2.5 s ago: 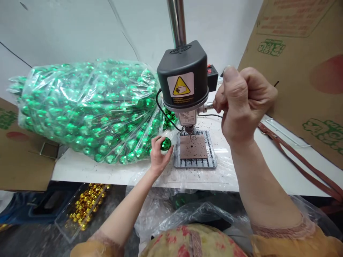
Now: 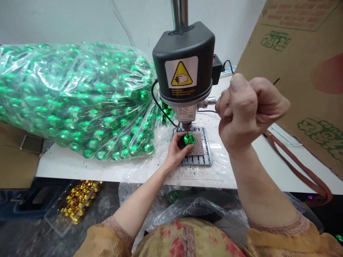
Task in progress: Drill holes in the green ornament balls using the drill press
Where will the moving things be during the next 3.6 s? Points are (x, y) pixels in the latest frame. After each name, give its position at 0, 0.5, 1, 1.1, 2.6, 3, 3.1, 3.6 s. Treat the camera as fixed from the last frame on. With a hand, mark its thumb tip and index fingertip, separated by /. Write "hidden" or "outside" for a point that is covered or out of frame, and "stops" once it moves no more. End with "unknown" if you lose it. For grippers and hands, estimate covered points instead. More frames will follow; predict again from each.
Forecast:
shiny green ornament ball: (189, 140) (189, 140) (189, 140) (189, 140) (188, 198) hidden hidden hidden
left hand: (194, 144)/(186, 134) (194, 145)/(187, 134) (195, 144)/(187, 135) (195, 144)/(187, 135) (188, 209)/(193, 206) (183, 191)/(189, 192) (165, 143)/(170, 142) (173, 120)/(170, 113)
right hand: (233, 78)/(242, 115) (231, 99)/(237, 128) (226, 112)/(237, 133) (225, 113)/(237, 134) (243, 49)/(243, 92) (242, 55)/(239, 95) (242, 54)/(236, 97) (240, 59)/(236, 103)

